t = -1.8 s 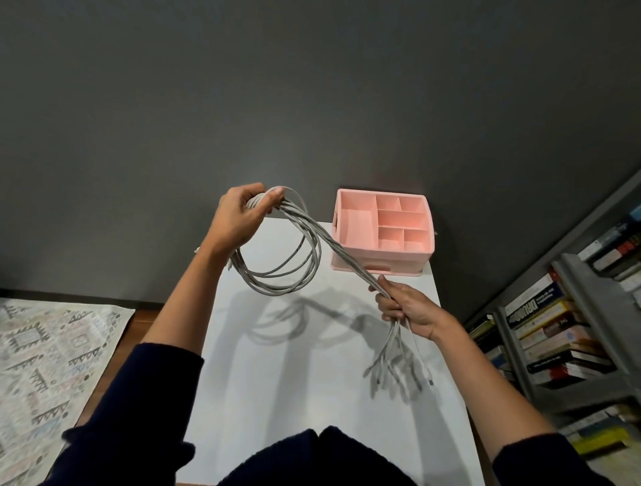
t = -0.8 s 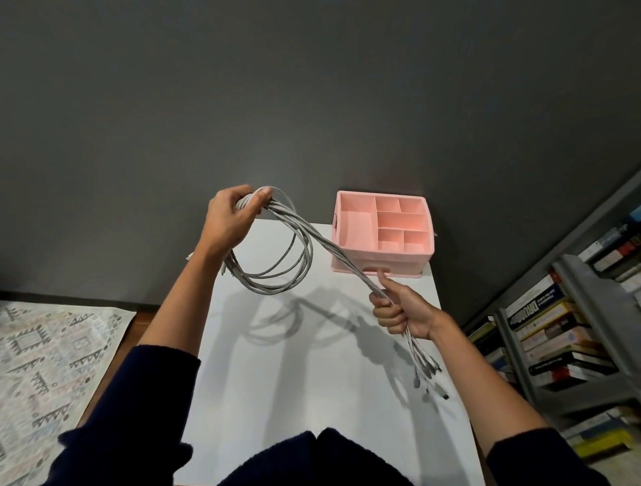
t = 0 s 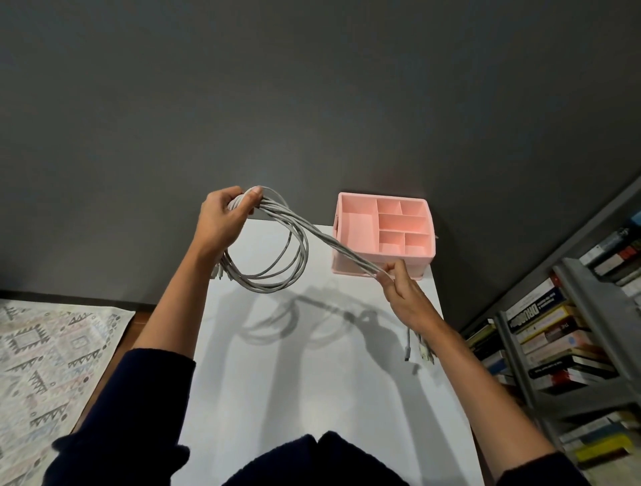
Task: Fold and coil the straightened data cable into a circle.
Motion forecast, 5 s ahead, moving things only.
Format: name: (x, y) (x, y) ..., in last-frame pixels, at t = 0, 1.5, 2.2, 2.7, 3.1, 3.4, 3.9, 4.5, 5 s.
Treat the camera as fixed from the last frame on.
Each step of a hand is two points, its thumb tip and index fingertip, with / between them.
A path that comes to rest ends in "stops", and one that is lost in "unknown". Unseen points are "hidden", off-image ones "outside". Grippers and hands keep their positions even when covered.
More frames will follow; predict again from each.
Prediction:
bundle of gray data cables: (298, 225) (294, 231) (289, 230) (282, 232) (291, 233) (282, 237) (289, 245) (359, 265) (368, 268)
left hand: (259, 186)/(254, 214) (264, 192)/(257, 217) (254, 191)/(251, 216) (244, 193)/(239, 219) (258, 199)/(250, 226) (254, 204)/(245, 230) (267, 215)/(259, 241) (338, 226)/(334, 255) (347, 224)/(345, 249)
right hand: (379, 271)/(383, 277) (387, 274)/(382, 290) (396, 292)/(396, 296) (391, 291)/(393, 310) (399, 284)/(418, 301) (400, 278)/(397, 282) (425, 254)/(419, 276) (380, 221)/(378, 229) (351, 240)/(343, 248)

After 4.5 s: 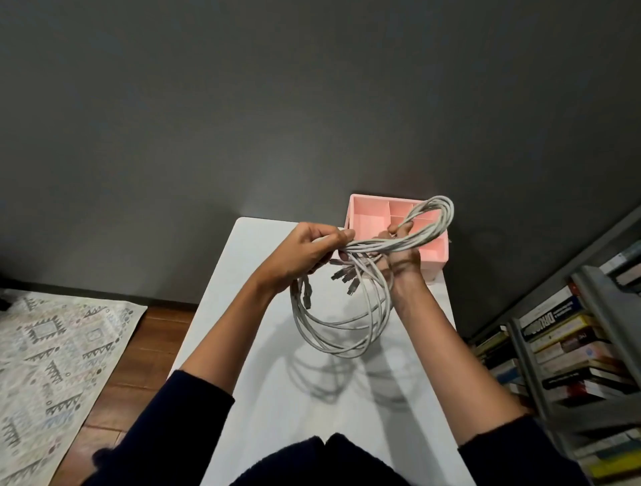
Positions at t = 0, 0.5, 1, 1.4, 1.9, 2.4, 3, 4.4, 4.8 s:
bundle of gray data cables: (371, 269) (380, 273) (365, 274) (344, 262) (315, 263) (285, 260) (295, 267) (360, 291) (353, 270)
left hand: (350, 230)/(346, 259) (360, 228)/(358, 253) (348, 221)/(340, 249) (327, 212)/(320, 238) (299, 229)/(288, 254) (278, 229)/(260, 245) (260, 226)/(255, 249) (328, 216)/(315, 246) (317, 218)/(311, 248)
right hand: (393, 225)/(391, 232) (364, 243)/(355, 251) (341, 312)/(342, 294) (339, 296)/(330, 289) (316, 253)/(323, 268) (375, 227)/(369, 246) (391, 309)/(392, 320) (328, 279)/(330, 264) (343, 278)/(346, 273)

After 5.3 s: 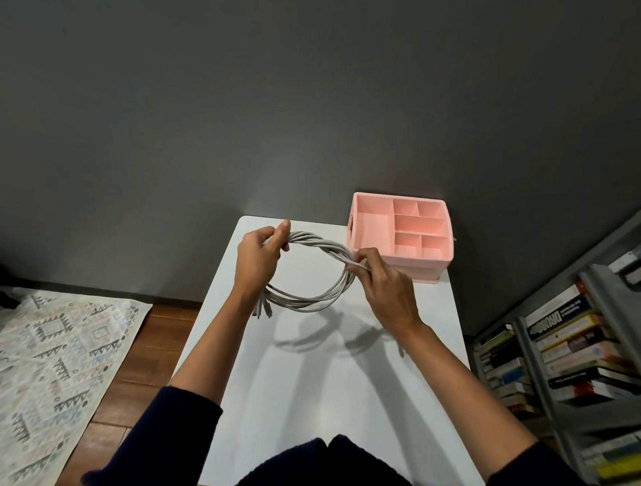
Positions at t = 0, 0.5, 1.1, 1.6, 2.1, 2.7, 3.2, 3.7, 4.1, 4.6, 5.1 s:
bundle of gray data cables: (339, 255) (360, 245) (362, 276) (350, 279) (345, 269) (332, 245) (340, 246) (332, 251) (322, 244) (325, 242) (317, 239)
left hand: (285, 219)/(285, 251) (301, 242)/(308, 264) (357, 270)/(337, 260) (349, 266)/(330, 257) (341, 258)/(321, 252) (331, 233)/(311, 223) (338, 234)/(320, 224) (326, 238)/(306, 231) (313, 230)/(294, 227) (319, 230)/(300, 223) (310, 226)/(290, 223)
right hand: (349, 263)/(360, 260) (380, 239)/(383, 258) (365, 257)/(372, 271) (362, 259)/(365, 255) (358, 255)/(371, 275) (375, 259)/(378, 265) (372, 251)/(391, 278) (370, 281)/(377, 286) (371, 291)/(378, 285) (383, 270)/(387, 295) (384, 284)/(373, 299)

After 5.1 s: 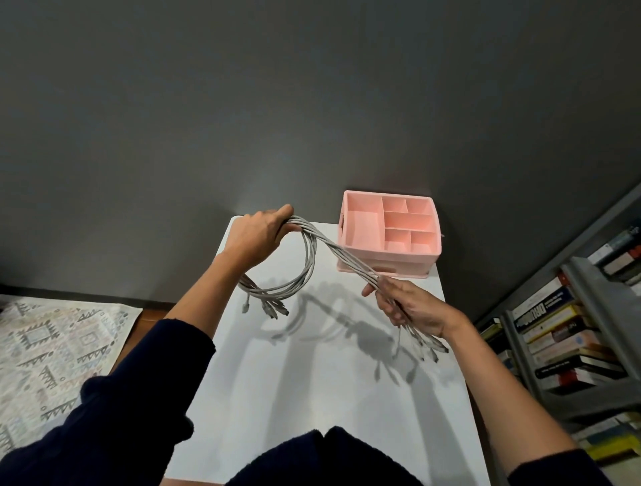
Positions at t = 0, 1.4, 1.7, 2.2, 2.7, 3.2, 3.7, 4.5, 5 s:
bundle of gray data cables: (309, 234) (301, 238) (311, 235) (305, 237) (304, 239) (311, 234) (361, 249) (370, 261) (360, 266)
left hand: (302, 222)/(282, 219) (294, 224)/(275, 222) (304, 221)/(286, 219) (299, 223)/(280, 221) (298, 224)/(279, 220) (299, 220)/(283, 221) (346, 234)/(331, 237) (356, 250)/(343, 250) (349, 246)/(333, 241)
right hand: (375, 276)/(364, 292) (374, 284)/(373, 275) (389, 271)/(380, 284) (384, 298)/(374, 304) (388, 288)/(388, 306) (385, 275)/(388, 274) (388, 252)/(394, 258) (345, 280)/(354, 267) (338, 305)/(343, 286)

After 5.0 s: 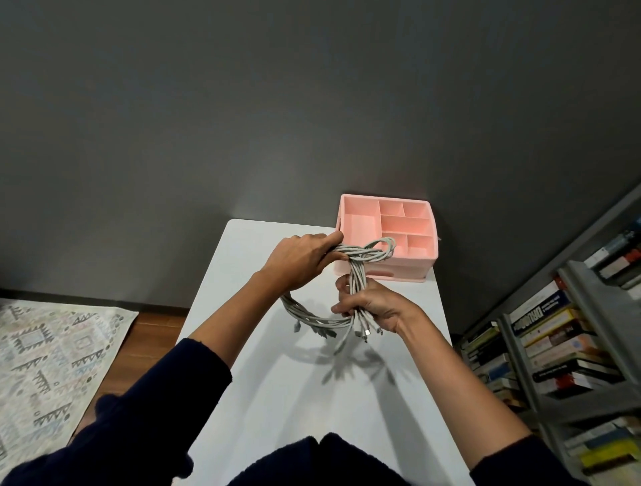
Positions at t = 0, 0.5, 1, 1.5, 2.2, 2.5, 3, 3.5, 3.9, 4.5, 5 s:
bundle of gray data cables: (357, 271) (339, 270) (326, 274) (308, 279) (326, 278) (337, 280) (340, 276) (358, 228) (373, 212) (364, 213) (358, 228)
left hand: (346, 251)/(330, 245) (329, 247)/(312, 240) (308, 255)/(304, 250) (290, 252)/(274, 249) (325, 243)/(306, 238) (342, 247)/(328, 237) (347, 230)/(332, 222) (342, 233)/(326, 230) (330, 229)/(326, 270) (336, 257)/(330, 269) (304, 248)/(307, 253)
right hand: (334, 311)/(339, 291) (337, 299)/(337, 296) (327, 271)/(337, 264) (358, 275)/(366, 272) (354, 356)/(363, 340) (347, 269)/(358, 247) (347, 246)/(345, 240) (350, 243)/(361, 250) (362, 235)/(377, 242) (343, 253)/(359, 239) (329, 275)/(332, 278)

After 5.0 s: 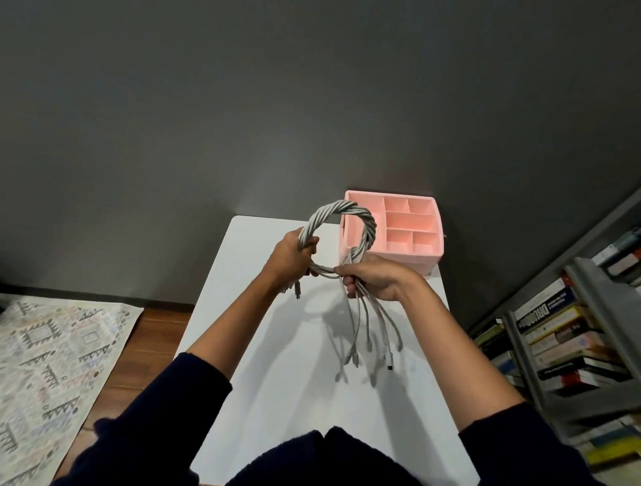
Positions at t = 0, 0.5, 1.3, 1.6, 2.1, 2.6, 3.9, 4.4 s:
bundle of gray data cables: (364, 224) (340, 235) (335, 218) (336, 219) (339, 224) (338, 218) (336, 216) (344, 219)
left hand: (309, 245)/(313, 250) (310, 243)/(312, 263) (288, 228)/(297, 241) (290, 223)/(302, 236) (292, 221)/(304, 235) (296, 216)/(307, 230) (291, 214)/(304, 228) (297, 214)/(311, 228)
right hand: (334, 272)/(337, 275) (336, 257)/(349, 260) (365, 257)/(358, 263) (361, 251)/(357, 274) (363, 258)/(362, 273) (369, 259)/(362, 264) (361, 259)/(360, 265) (349, 270)/(368, 287)

